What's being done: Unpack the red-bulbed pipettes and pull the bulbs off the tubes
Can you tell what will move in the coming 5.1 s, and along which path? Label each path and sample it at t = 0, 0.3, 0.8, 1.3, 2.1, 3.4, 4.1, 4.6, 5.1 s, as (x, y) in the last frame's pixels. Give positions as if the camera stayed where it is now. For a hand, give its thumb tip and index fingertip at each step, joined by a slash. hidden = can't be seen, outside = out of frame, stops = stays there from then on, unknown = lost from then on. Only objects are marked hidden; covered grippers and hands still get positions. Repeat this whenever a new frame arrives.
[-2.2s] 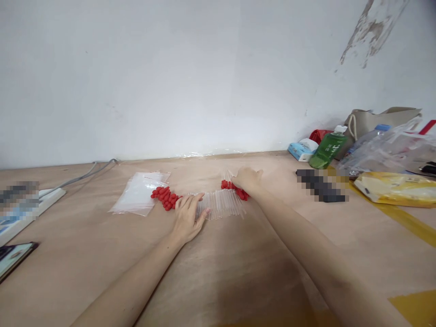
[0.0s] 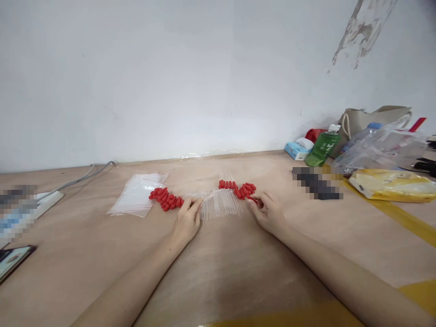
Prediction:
red pipette bulb: (255, 199) (250, 176) hidden hidden hidden hidden hidden hidden hidden
red pipette bulb: hidden hidden hidden hidden (237, 172) (235, 218) (259, 191) (258, 185) (252, 185)
clear pipette tube: hidden hidden hidden hidden (225, 165) (218, 219) (209, 194) hidden hidden
left hand: (199, 207)/(205, 201) (202, 203)/(208, 196) (217, 218)/(211, 198) (213, 221)/(211, 202) (209, 215)/(201, 192) (208, 219)/(213, 218) (203, 201)/(207, 196) (212, 212)/(211, 196) (209, 210)/(209, 201)
right hand: (253, 202)/(250, 200) (253, 181)/(251, 176) (238, 189)/(241, 192) (239, 180)/(240, 182) (235, 171)/(234, 173) (240, 217)/(238, 218) (257, 193)/(256, 189) (262, 186)/(263, 184) (251, 183)/(252, 183)

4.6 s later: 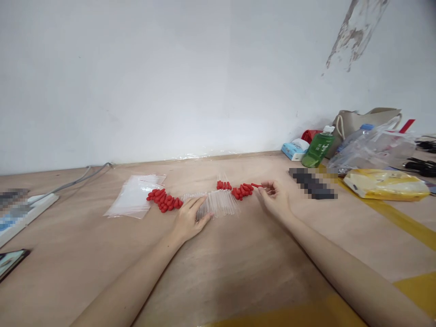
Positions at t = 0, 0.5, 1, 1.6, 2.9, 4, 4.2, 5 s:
red pipette bulb: hidden hidden hidden (224, 177) (254, 204) (245, 199) stops
clear pipette tube: hidden hidden hidden hidden (197, 211) (186, 206) hidden hidden
left hand: (211, 212)/(209, 197) (208, 211)/(207, 202) (207, 210)/(207, 201) (205, 209)/(203, 195) (193, 217)/(196, 217) (191, 211)/(192, 203) stops
right hand: (260, 187)/(261, 185) (249, 183)/(250, 184) (230, 177)/(233, 180) (224, 178)/(228, 181) (253, 207)/(251, 208) (247, 202)/(249, 201) (249, 203)/(250, 199) (230, 181)/(234, 187)

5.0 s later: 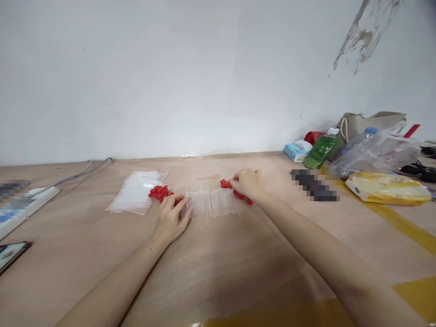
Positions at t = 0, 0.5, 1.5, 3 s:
red pipette bulb: hidden hidden (232, 228) (256, 199)
clear pipette tube: hidden hidden (220, 229) (188, 202)
left hand: (190, 208)/(191, 200) (190, 208)/(191, 200) (214, 229)/(215, 229) (190, 205)/(191, 203)
right hand: (232, 180)/(236, 186) (224, 182)/(225, 183) (238, 226)/(236, 228) (259, 203)/(256, 200)

